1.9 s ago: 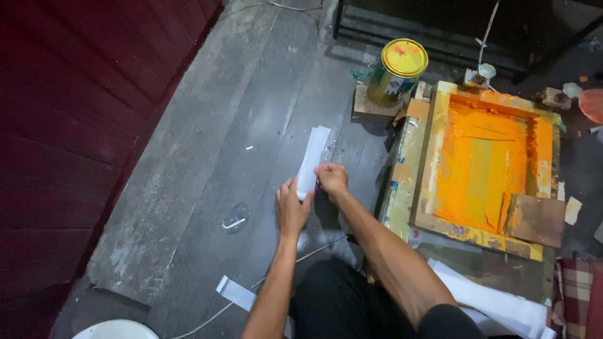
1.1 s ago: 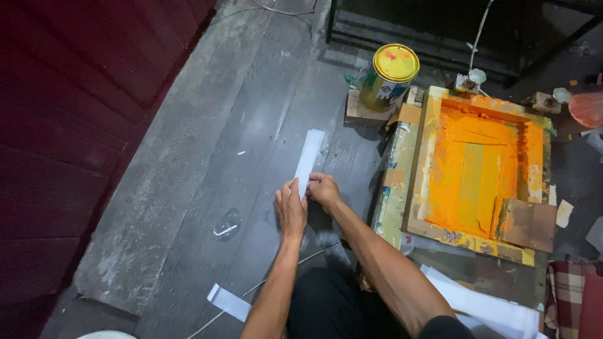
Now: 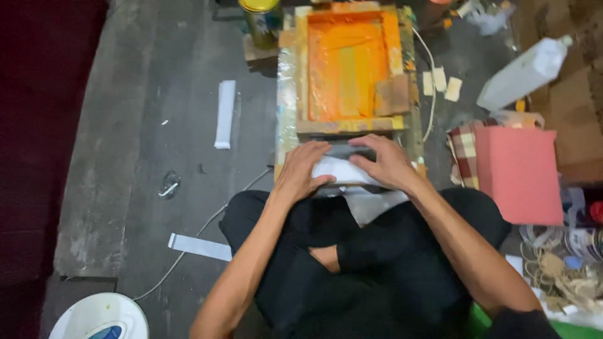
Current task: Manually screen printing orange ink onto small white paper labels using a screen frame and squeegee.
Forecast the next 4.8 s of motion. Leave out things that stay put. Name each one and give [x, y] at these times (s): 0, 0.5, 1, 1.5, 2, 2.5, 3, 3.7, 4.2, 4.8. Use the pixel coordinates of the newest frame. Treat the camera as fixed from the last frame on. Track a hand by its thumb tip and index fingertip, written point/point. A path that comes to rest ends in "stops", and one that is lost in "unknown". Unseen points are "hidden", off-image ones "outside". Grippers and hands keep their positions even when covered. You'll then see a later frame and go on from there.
thick stack of white paper labels: [343, 170] [346, 172] [347, 169] [351, 170] [354, 169] [352, 173] [355, 170] [353, 156] [357, 159] [359, 161]
left hand: [333, 181]/[332, 146] [328, 185]/[332, 157] [284, 159]/[298, 145] [296, 160]/[311, 143] [335, 188]/[333, 155] [327, 184]/[333, 160] [325, 172]/[330, 161] [330, 164]/[322, 146] [328, 164]/[323, 153] [328, 165]/[325, 155]
right hand: [353, 159]/[350, 145] [375, 184]/[367, 160] [405, 157]/[399, 145] [401, 165]/[397, 147] [386, 190]/[385, 151] [382, 187]/[384, 167] [385, 181]/[383, 161] [384, 171]/[385, 152] [399, 171]/[396, 157] [399, 171]/[398, 157]

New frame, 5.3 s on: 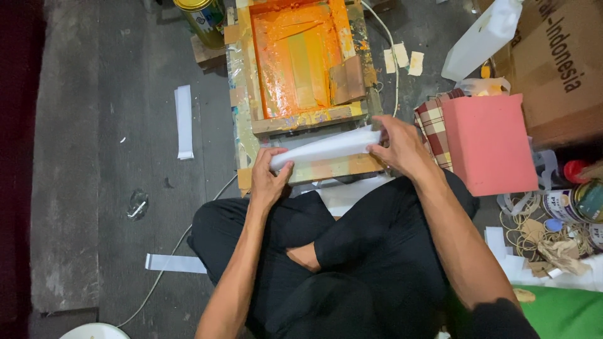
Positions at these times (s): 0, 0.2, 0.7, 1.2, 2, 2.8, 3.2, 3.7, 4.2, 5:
thick stack of white paper labels: [326, 148] [325, 148] [325, 151] [325, 151] [317, 153] [318, 161] stops
left hand: [293, 163]/[286, 150] [292, 163]/[286, 152] [293, 164]/[287, 155] [294, 165]/[286, 157] [293, 161]/[286, 146] [302, 178]/[306, 151] [301, 179]/[306, 153] [304, 180]/[305, 151] [297, 179]/[295, 158] [273, 147]/[272, 139]
right hand: [371, 151]/[372, 121] [369, 152]/[361, 121] [370, 155]/[363, 142] [358, 160]/[360, 113] [351, 157]/[349, 151] [341, 172]/[330, 145] [343, 174]/[330, 147] [343, 173]/[332, 149] [341, 172]/[336, 150] [349, 140]/[351, 146]

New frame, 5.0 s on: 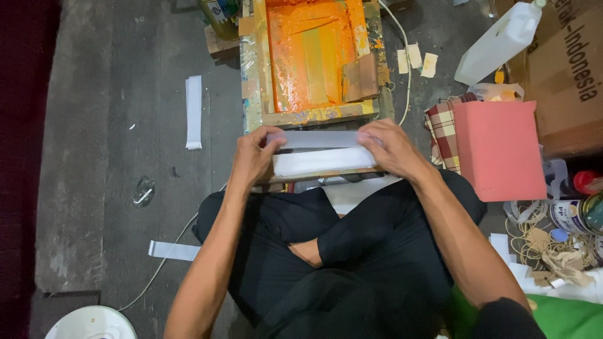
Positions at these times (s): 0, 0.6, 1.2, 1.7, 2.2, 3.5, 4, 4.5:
single white paper label: [320, 139] [346, 130] [351, 127] [320, 99] [320, 81] [321, 63] stops
wooden screen frame with orange ink: [314, 55] [314, 55] [316, 44] [314, 10] outside outside stops
left hand: [283, 141]/[283, 133] [285, 136]/[281, 119] [282, 112]/[270, 89] [273, 53]/[244, 22] [269, 26]/outside [266, 1]/outside stops
right hand: [360, 138]/[361, 145] [394, 131]/[385, 123] [382, 145]/[376, 128] [343, 140]/[338, 115] [343, 140]/[328, 115] [333, 133]/[325, 105] stops

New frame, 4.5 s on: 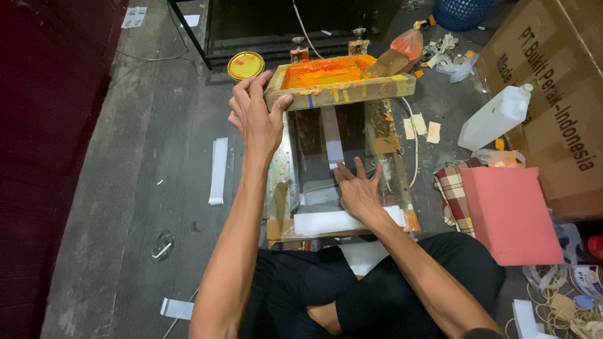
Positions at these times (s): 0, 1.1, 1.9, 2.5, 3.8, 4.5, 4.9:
single white paper label: [332, 135] [338, 156] hidden hidden hidden hidden hidden
wooden screen frame with orange ink: [335, 79] [336, 100] [333, 121] [331, 128] stops
wooden squeegee: [386, 66] [386, 66] [386, 66] [345, 139] [334, 171] [327, 99] [328, 129]
left hand: [291, 93]/[270, 72] [300, 139]/[294, 130] [309, 182]/[304, 171] [331, 151]/[320, 116] [315, 178]/[328, 167] [313, 114]/[321, 104] [313, 140]/[322, 131]
right hand: [345, 196]/[336, 171] [361, 207]/[348, 202] [369, 188]/[354, 184] [354, 152]/[356, 142] [347, 175]/[346, 175] [342, 108]/[335, 107] [344, 135]/[338, 133]

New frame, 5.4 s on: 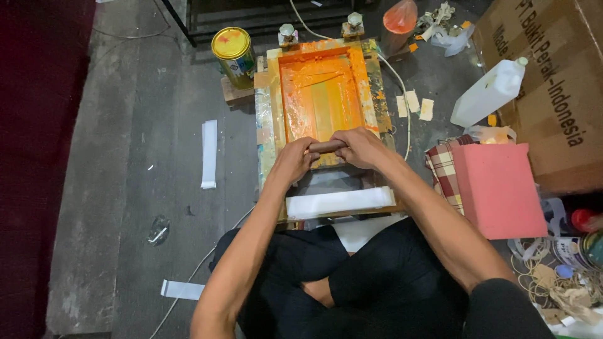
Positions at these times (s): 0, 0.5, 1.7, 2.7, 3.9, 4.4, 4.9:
wooden squeegee: [326, 147] [329, 125] [327, 139] [321, 70] [327, 137] [321, 73] [322, 100]
left hand: [309, 157]/[320, 146] [311, 135]/[318, 128] [313, 147]/[319, 140] [310, 77]/[315, 69] [311, 145]/[319, 138] [308, 78]/[314, 72] [310, 106]/[317, 98]
right hand: [341, 151]/[341, 153] [346, 129]/[337, 130] [341, 144]/[340, 145] [333, 71]/[333, 72] [341, 140]/[340, 142] [333, 75]/[333, 75] [338, 103]/[334, 100]

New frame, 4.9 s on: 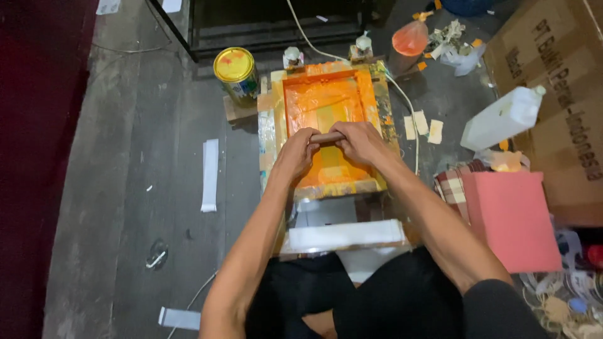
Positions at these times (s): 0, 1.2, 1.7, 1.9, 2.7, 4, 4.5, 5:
wooden squeegee: [326, 138] [326, 107] [324, 129] [329, 159] [330, 154] [329, 180] [328, 139] [322, 113]
left hand: [313, 144]/[321, 136] [313, 113]/[320, 107] [312, 134]/[318, 127] [317, 164]/[322, 156] [313, 161]/[322, 153] [315, 186]/[323, 177] [314, 148]/[321, 140] [311, 120]/[316, 113]
right hand: [342, 141]/[338, 139] [338, 111]/[339, 111] [336, 133]/[336, 131] [342, 163]/[344, 163] [348, 158]/[339, 157] [348, 184]/[346, 187] [345, 143]/[343, 145] [336, 116]/[336, 117]

